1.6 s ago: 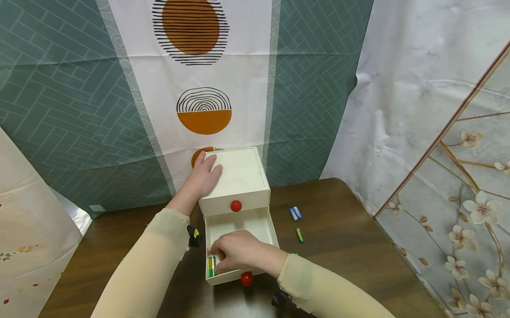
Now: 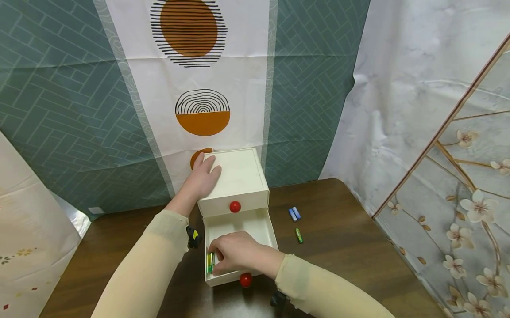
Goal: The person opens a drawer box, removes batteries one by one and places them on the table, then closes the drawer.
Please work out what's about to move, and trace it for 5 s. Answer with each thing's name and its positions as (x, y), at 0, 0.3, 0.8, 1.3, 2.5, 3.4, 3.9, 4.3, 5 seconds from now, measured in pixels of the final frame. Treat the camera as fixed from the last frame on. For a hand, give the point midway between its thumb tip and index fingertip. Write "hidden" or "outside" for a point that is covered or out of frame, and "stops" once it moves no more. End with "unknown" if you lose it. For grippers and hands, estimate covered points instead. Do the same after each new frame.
green and yellow battery: (210, 263) (210, 263) (211, 260) (214, 257) (236, 240) (256, 229) (267, 225) (278, 222) (292, 221)
right hand: (210, 266) (210, 266) (213, 264) (218, 262) (236, 245) (254, 233) (265, 229) (277, 224) (291, 223)

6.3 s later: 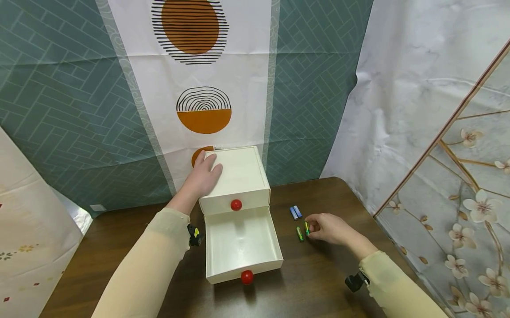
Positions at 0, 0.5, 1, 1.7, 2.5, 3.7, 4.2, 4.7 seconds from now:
right hand: (305, 231) (306, 235) (305, 236) (304, 232) (295, 227) (282, 238) (278, 246) (272, 260)

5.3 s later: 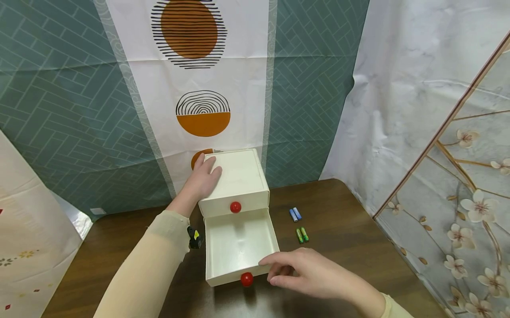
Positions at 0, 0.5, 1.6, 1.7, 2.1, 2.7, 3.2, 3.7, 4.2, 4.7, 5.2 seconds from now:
white drawer with red knob: (241, 246) (241, 246) (241, 245) (241, 245) (242, 246) (241, 245) (240, 241) (240, 238) (240, 234) (238, 231) (237, 228)
right hand: (263, 275) (256, 286) (246, 291) (246, 291) (243, 289) (241, 284) (240, 275) (239, 266) (238, 257) (236, 249) (234, 241)

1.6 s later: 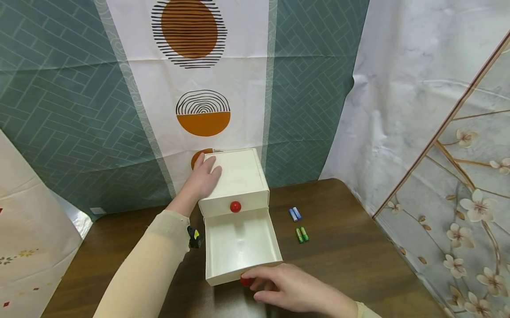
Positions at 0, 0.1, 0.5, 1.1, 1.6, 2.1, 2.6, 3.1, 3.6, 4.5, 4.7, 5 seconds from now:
white drawer with red knob: (241, 245) (241, 245) (242, 245) (241, 244) (240, 240) (240, 237) (240, 233) (238, 231) (237, 228) (236, 223) stops
right hand: (246, 290) (246, 290) (243, 289) (241, 283) (240, 275) (239, 265) (238, 257) (236, 248) (234, 240) (232, 229) stops

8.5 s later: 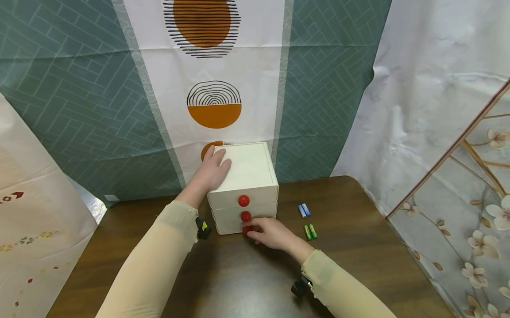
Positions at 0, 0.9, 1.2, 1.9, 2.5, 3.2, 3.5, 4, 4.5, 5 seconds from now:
white drawer with red knob: (245, 226) (246, 227) (246, 227) (246, 228) (246, 227) (245, 230) (246, 231) (246, 233) (246, 235) (246, 238)
right hand: (242, 232) (242, 232) (242, 232) (243, 232) (242, 232) (242, 237) (242, 238) (243, 244) (244, 250) (244, 254)

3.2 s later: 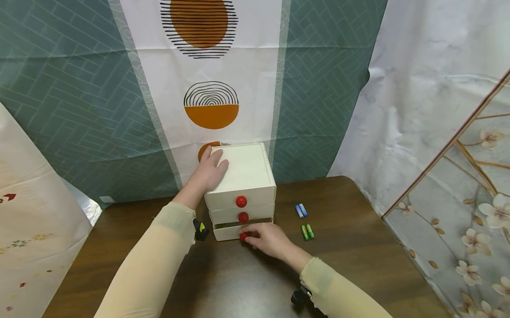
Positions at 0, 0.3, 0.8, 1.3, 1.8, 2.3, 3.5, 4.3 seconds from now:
white drawer with red knob: (243, 231) (243, 231) (243, 233) (244, 236) (244, 238) (244, 239) (245, 244) (246, 249)
right hand: (240, 237) (240, 239) (241, 244) (241, 250) (242, 255) (242, 255) (242, 268) (243, 278)

